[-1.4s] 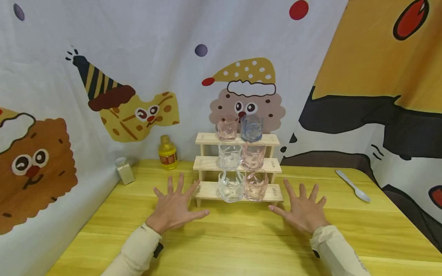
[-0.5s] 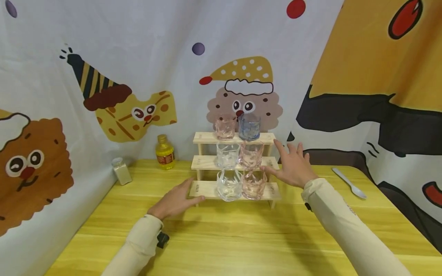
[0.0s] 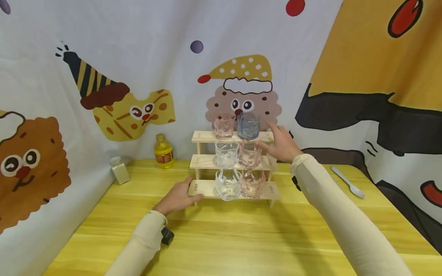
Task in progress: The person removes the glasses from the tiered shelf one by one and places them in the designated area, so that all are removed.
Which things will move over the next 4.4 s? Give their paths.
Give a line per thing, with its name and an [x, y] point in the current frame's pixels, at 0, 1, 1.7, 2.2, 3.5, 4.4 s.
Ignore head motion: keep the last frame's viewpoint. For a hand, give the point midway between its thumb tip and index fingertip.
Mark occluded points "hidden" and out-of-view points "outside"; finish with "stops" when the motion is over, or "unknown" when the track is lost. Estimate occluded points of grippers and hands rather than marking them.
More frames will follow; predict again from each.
blue-gray glass: [248, 126] [248, 126] [254, 123] [279, 121] [287, 174] [283, 169]
right hand: [262, 131] [250, 117] [256, 115] [283, 112] [291, 169] [289, 160]

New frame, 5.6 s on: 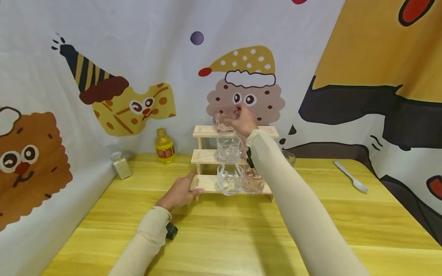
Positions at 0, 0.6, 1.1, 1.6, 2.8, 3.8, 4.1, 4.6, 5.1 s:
pink glass: [226, 121] [226, 120] [228, 115] [246, 125] [304, 160] [308, 165] stops
right hand: [230, 113] [227, 113] [230, 108] [249, 119] [310, 153] [313, 160] [309, 161] [309, 154] [273, 141]

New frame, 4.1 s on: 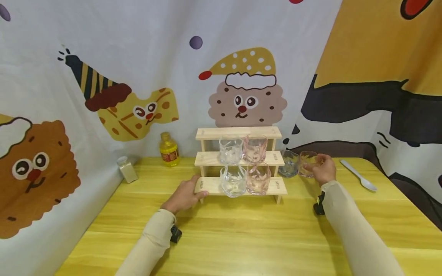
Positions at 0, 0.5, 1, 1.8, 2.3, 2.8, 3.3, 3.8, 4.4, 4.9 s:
pink glass: [256, 150] [256, 150] [256, 150] [254, 150] [256, 149] [283, 142] [318, 146] [337, 157] [334, 164] [329, 166]
right hand: [313, 161] [313, 154] [275, 141] [256, 140] [259, 138] [285, 131] [323, 136] [346, 148] [343, 157] [336, 158]

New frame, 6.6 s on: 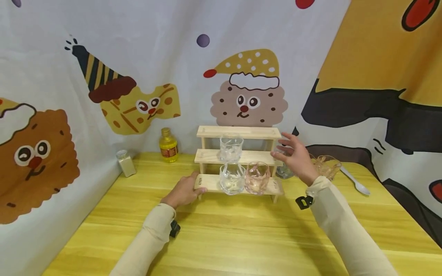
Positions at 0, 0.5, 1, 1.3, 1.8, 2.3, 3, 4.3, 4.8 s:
clear glass: [231, 149] [231, 149] [231, 149] [231, 148] [231, 148] [232, 146] [260, 143] [299, 178] [294, 183]
right hand: [279, 142] [249, 144] [239, 144] [234, 142] [230, 140] [231, 138] [259, 133] [301, 169] [294, 176]

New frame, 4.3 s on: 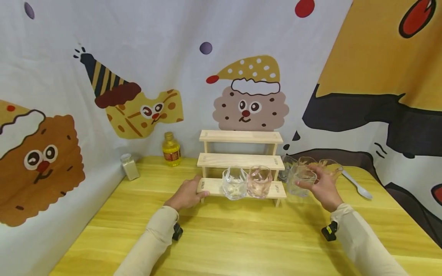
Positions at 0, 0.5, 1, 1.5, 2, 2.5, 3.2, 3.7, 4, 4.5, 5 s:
pink glass: [259, 182] [259, 182] [259, 182] [259, 182] [259, 182] [260, 181] [265, 180] [286, 181] [299, 183] [319, 193] [320, 189]
right hand: [303, 173] [296, 180] [294, 180] [296, 175] [271, 180] [263, 176] [267, 174] [288, 174] [303, 177] [323, 186] [324, 183]

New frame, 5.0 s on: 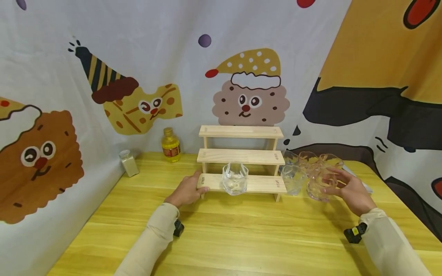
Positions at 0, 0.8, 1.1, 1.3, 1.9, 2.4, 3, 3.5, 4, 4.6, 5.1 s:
pink glass: [321, 185] [318, 182] [316, 181] [313, 179] stops
clear glass: [235, 179] [235, 179] [235, 179] [235, 179] [235, 179] [235, 179] [235, 178] [236, 178] [244, 181] [270, 189] [297, 194]
right hand: [325, 178] [321, 176] [320, 175] [319, 174] [301, 172] [256, 176] [236, 174] [234, 174] [242, 176] [267, 183] [296, 186]

